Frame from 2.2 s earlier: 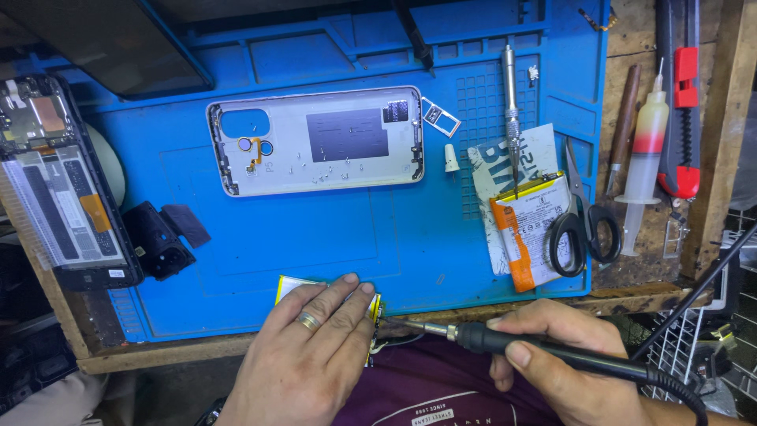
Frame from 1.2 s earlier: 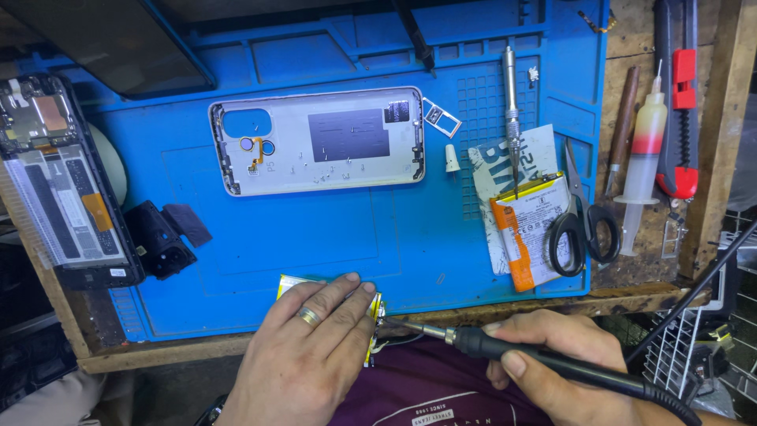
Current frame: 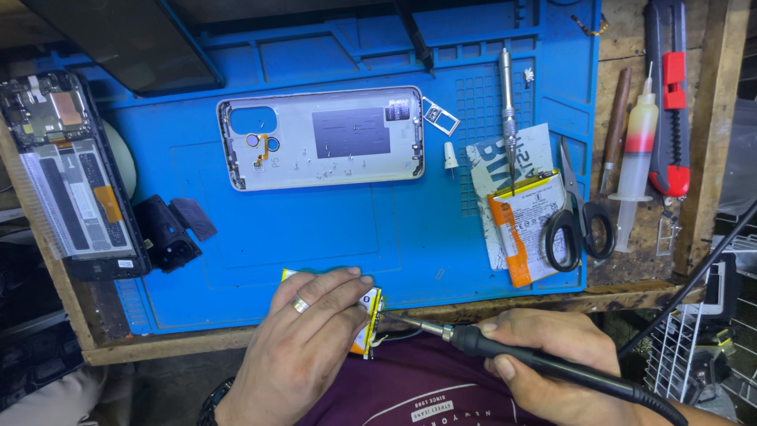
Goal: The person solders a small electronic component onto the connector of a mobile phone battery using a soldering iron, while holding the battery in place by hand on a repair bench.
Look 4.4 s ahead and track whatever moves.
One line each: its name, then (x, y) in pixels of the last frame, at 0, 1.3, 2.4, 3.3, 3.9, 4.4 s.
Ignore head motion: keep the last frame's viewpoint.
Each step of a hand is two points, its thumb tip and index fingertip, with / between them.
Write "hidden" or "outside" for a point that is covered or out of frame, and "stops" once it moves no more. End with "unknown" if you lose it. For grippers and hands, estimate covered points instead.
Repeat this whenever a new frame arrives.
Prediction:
black-handled soldering iron: (503, 351) (519, 335) (530, 325) (520, 339) (518, 335) (505, 353)
white phone battery with yellow edges: (328, 311) (327, 309) (328, 294) stops
left hand: (363, 325)/(364, 310) (366, 323)/(364, 308) (329, 289)/(311, 251) (327, 302)/(334, 278) (353, 316)/(361, 291) (365, 313)/(366, 289)
right hand: (498, 363)/(489, 332) (532, 342)/(512, 318) (521, 341)/(525, 299) (517, 355)/(519, 311) (514, 348)/(517, 308) (499, 362)/(499, 333)

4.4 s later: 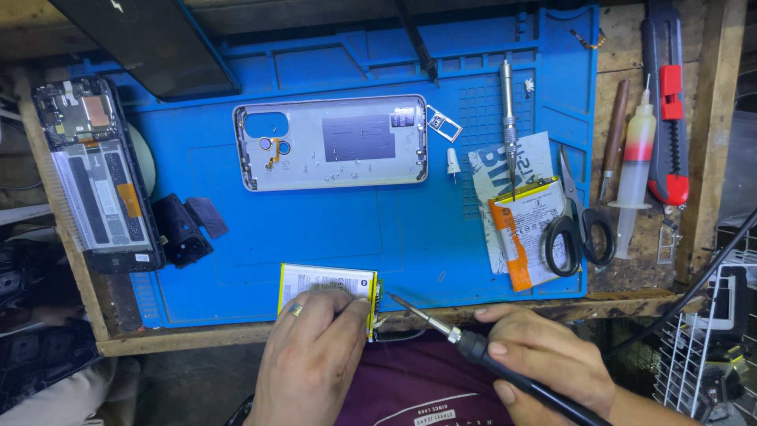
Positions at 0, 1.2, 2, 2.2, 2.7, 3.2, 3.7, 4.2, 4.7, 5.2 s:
black-handled soldering iron: (502, 368) (485, 368) stops
right hand: (497, 376)/(496, 347) (481, 378)/(477, 349) stops

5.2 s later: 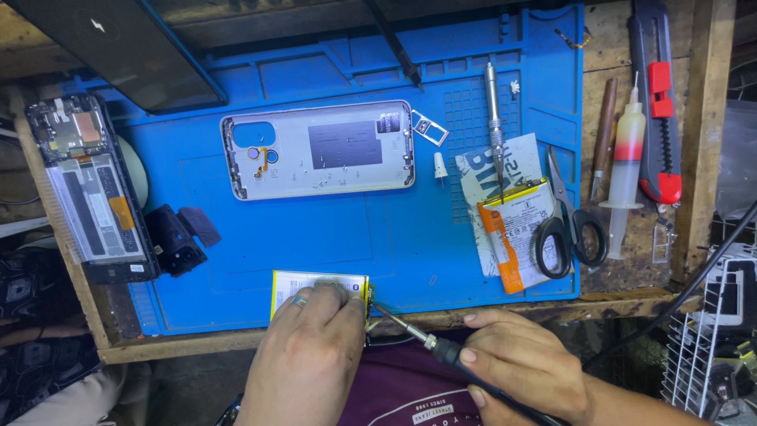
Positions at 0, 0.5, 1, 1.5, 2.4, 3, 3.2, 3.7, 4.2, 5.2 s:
left hand: (356, 323)/(358, 304) (355, 325)/(361, 301) (351, 323)/(353, 300) (338, 311)/(334, 301) (354, 316)/(353, 298) (358, 312)/(353, 303) (358, 312)/(353, 303) (360, 314)/(354, 302) (359, 314)/(355, 301) (363, 314)/(359, 300)

